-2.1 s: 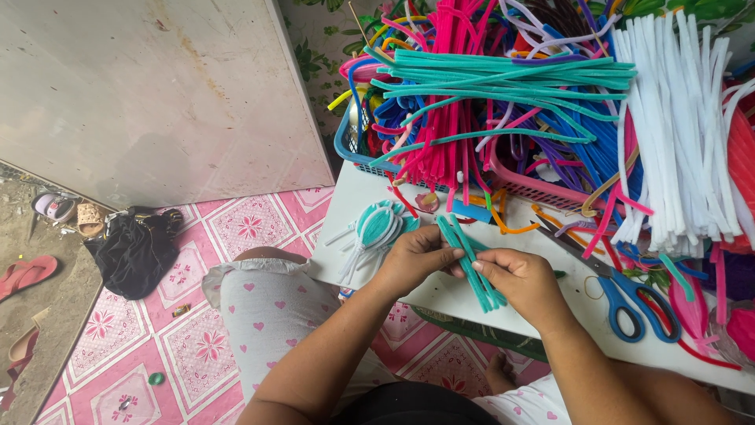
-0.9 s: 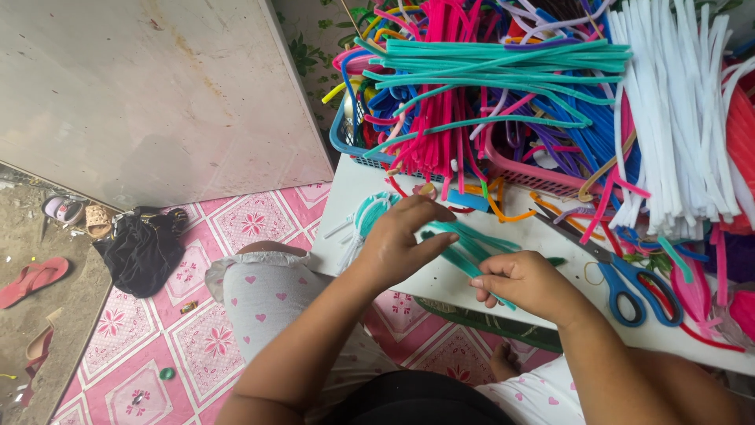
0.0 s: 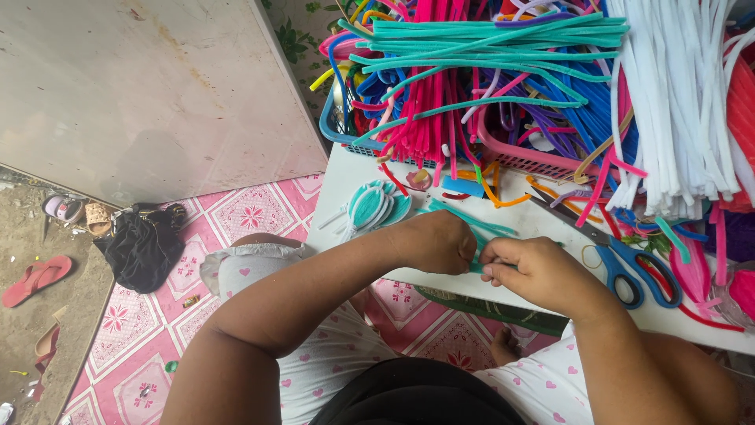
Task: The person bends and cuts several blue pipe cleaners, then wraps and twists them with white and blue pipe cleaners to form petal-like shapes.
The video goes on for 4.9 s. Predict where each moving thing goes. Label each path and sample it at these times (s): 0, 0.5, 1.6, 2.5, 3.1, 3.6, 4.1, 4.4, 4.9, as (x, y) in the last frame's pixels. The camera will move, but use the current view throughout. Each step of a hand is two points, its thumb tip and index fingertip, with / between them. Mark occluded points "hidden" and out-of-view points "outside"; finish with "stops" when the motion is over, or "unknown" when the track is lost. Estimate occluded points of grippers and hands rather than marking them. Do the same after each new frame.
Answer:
bunch of short teal pipe cleaners: (477, 262) (487, 251) (507, 221) (510, 284) (507, 277) (509, 266) (473, 213) (474, 215) (505, 249)
white pipe cleaner: hidden hidden hidden hidden hidden outside (522, 267) (518, 271) (533, 286)
left hand: (465, 266)/(469, 262) (480, 231)/(479, 233) (512, 202)/(510, 202) (528, 287)/(528, 296) (524, 280)/(525, 286) (522, 270)/(527, 275) (487, 222)/(498, 213) (491, 222)/(496, 216) (500, 250)/(496, 243)
right hand: (492, 269)/(484, 271) (491, 240)/(492, 249) (495, 240)/(479, 255) (524, 265)/(542, 275) (696, 70)/(699, 79) outside (558, 313)/(563, 328) (547, 312)/(553, 328) (542, 294)/(531, 278)

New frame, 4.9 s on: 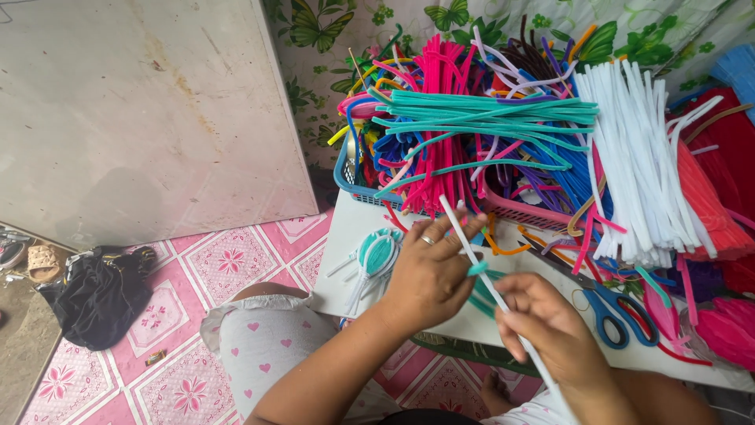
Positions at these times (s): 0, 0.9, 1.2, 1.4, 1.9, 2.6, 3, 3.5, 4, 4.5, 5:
bunch of short teal pipe cleaners: (478, 270) (488, 283) (490, 285) (494, 289) (520, 335) (494, 350) (493, 344) (491, 341) (482, 341) (498, 310) (486, 328)
white pipe cleaner: (501, 305) (491, 271) (502, 271) (513, 281) (573, 285) (541, 313) (522, 329) (517, 328) (516, 334) (518, 302) (524, 318)
left hand: (473, 271)/(470, 266) (479, 285)/(478, 278) (480, 287)/(481, 282) (488, 293)/(484, 288) (516, 350)/(498, 352) (506, 350)/(508, 362) (519, 334)/(510, 340) (519, 329)/(508, 334) (510, 332)/(512, 334) (496, 313)/(494, 314) (510, 316)/(513, 319)
right hand: (509, 312)/(500, 297) (498, 244)/(487, 219) (499, 241)/(488, 220) (512, 242)/(494, 234) (652, 249)/(633, 228) (524, 334)/(535, 343) (531, 329)/(546, 337) (531, 328)/(539, 336) (529, 332)/(528, 335) (517, 310)/(515, 330) (524, 309)/(514, 303)

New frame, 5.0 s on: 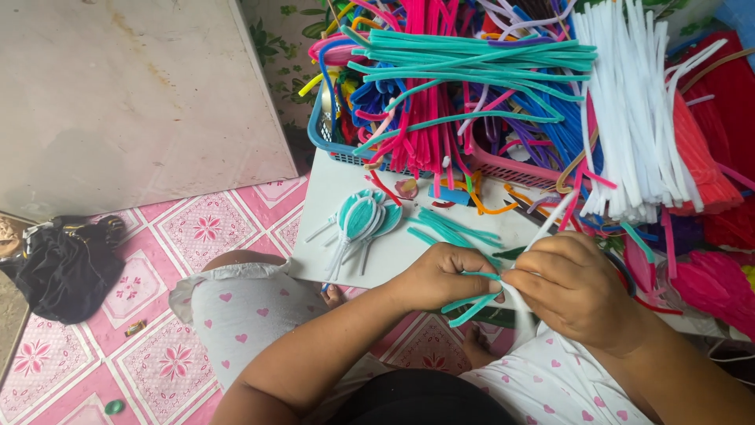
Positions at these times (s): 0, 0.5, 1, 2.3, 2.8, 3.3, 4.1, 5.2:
bunch of short teal pipe cleaners: (474, 300) (485, 299) (484, 275) (500, 252) (508, 239) (507, 236) hidden (483, 286)
white pipe cleaner: (514, 289) (497, 273) (494, 250) (500, 228) (511, 217) (511, 213) (497, 263) (478, 302)
left hand: (500, 288)/(502, 290) (495, 285)/(493, 284) (498, 258)/(490, 262) (484, 255)/(481, 254) (489, 245)/(486, 245) (503, 256)/(501, 238) (475, 265)/(473, 257) (519, 292)/(520, 311)
right hand: (515, 281)/(505, 275) (512, 276)/(519, 280) (495, 267)/(493, 273) (520, 245)/(510, 250) (486, 257)/(486, 282) (485, 262)/(481, 293) (506, 266)/(514, 279) (532, 277)/(521, 257)

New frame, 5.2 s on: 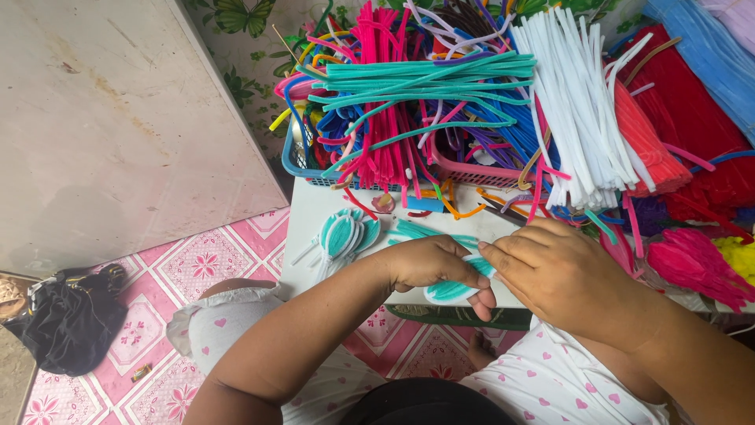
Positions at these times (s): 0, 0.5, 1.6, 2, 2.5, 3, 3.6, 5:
bunch of short teal pipe cleaners: (454, 284) (452, 287) (454, 287) (464, 293) (491, 271) (507, 302) (498, 288) hidden
white pipe cleaner: (448, 300) (449, 298) (454, 298) (464, 301) (513, 261) (525, 296) (491, 289) hidden
left hand: (486, 285)/(492, 304) (488, 284)/(492, 300) (486, 274)/(488, 293) (491, 282)/(492, 302) (483, 279)/(472, 290) (489, 305)/(481, 304) (481, 294)/(478, 299) (454, 328)/(450, 330)
right hand: (492, 268)/(480, 252) (494, 266)/(490, 260) (499, 263)/(507, 263) (501, 276)/(514, 284) (497, 289)/(501, 281) (494, 273)/(502, 273) (494, 273)/(500, 273) (473, 328)/(481, 330)

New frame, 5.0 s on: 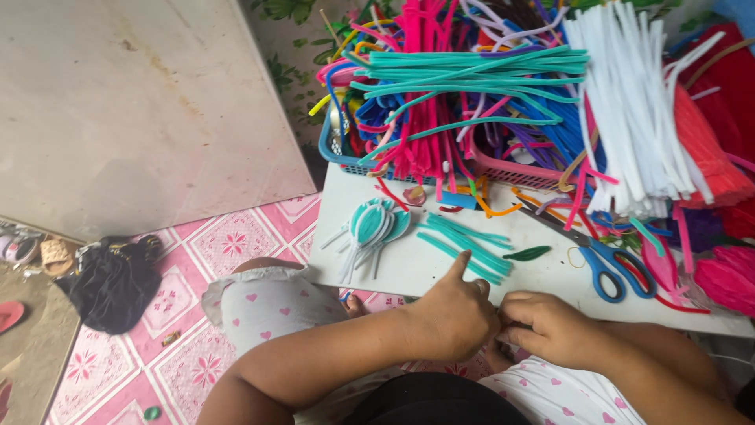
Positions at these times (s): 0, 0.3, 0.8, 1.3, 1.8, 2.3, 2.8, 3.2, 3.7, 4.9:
bunch of short teal pipe cleaners: hidden hidden (493, 268) (503, 266) (488, 259) (494, 261) (490, 283) (484, 290) (485, 305) hidden
white pipe cleaner: hidden (491, 258) (490, 299) (491, 285) (483, 290) (490, 289) (485, 311) (472, 313) (464, 324) hidden
left hand: (480, 330)/(475, 332) (486, 278)/(480, 225) (496, 287)/(500, 287) (486, 301)/(475, 302) (492, 281)/(488, 288) (494, 281)/(489, 287) (496, 290)/(489, 295) (489, 281)/(482, 282) (499, 295)/(497, 290) (383, 225)/(369, 180)
right hand: (499, 332)/(508, 335) (500, 296)/(514, 300) (502, 273)/(508, 282) (511, 260)/(515, 282) (495, 283)/(500, 293) (503, 278)/(506, 288) (500, 278)/(506, 288) (499, 271)/(505, 280) (512, 280)/(500, 278) (504, 286)/(491, 281)

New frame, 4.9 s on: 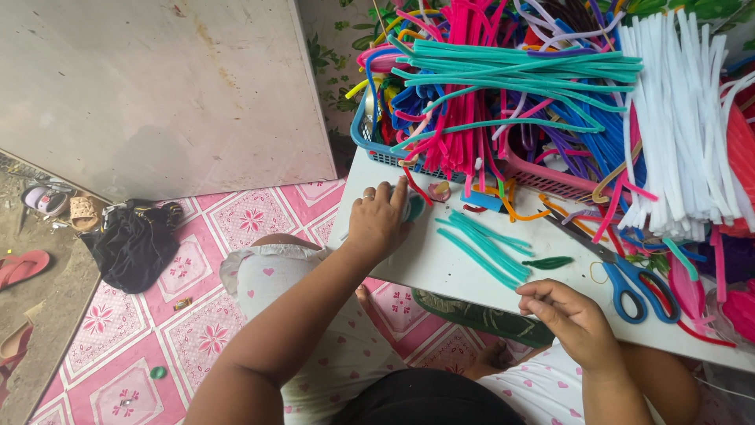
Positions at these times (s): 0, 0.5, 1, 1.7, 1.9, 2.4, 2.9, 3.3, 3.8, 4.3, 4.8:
long teal pipe cleaner: (569, 104) (569, 104) (569, 104) (569, 104) (554, 104) (590, 150) (561, 167) (540, 178) (484, 148) (478, 162) (496, 179)
left hand: (412, 223)/(404, 177) (381, 181)/(364, 153) (455, 252)/(454, 245) (459, 274)/(460, 272) (466, 277)/(468, 275) (544, 167)/(550, 154) (550, 190)/(549, 196) (546, 201)/(542, 205) (484, 160)/(491, 170) (469, 164)/(472, 171) (341, 125)/(343, 127)
right hand: (533, 302)/(519, 295) (538, 298)/(525, 292) (581, 217)/(575, 207) (594, 111)/(593, 108) (573, 123)/(577, 117) (587, 189)/(589, 178) (546, 214)/(535, 225) (529, 230)/(526, 236) (552, 237)/(545, 241) (548, 233)/(549, 218) (585, 229)/(569, 204)

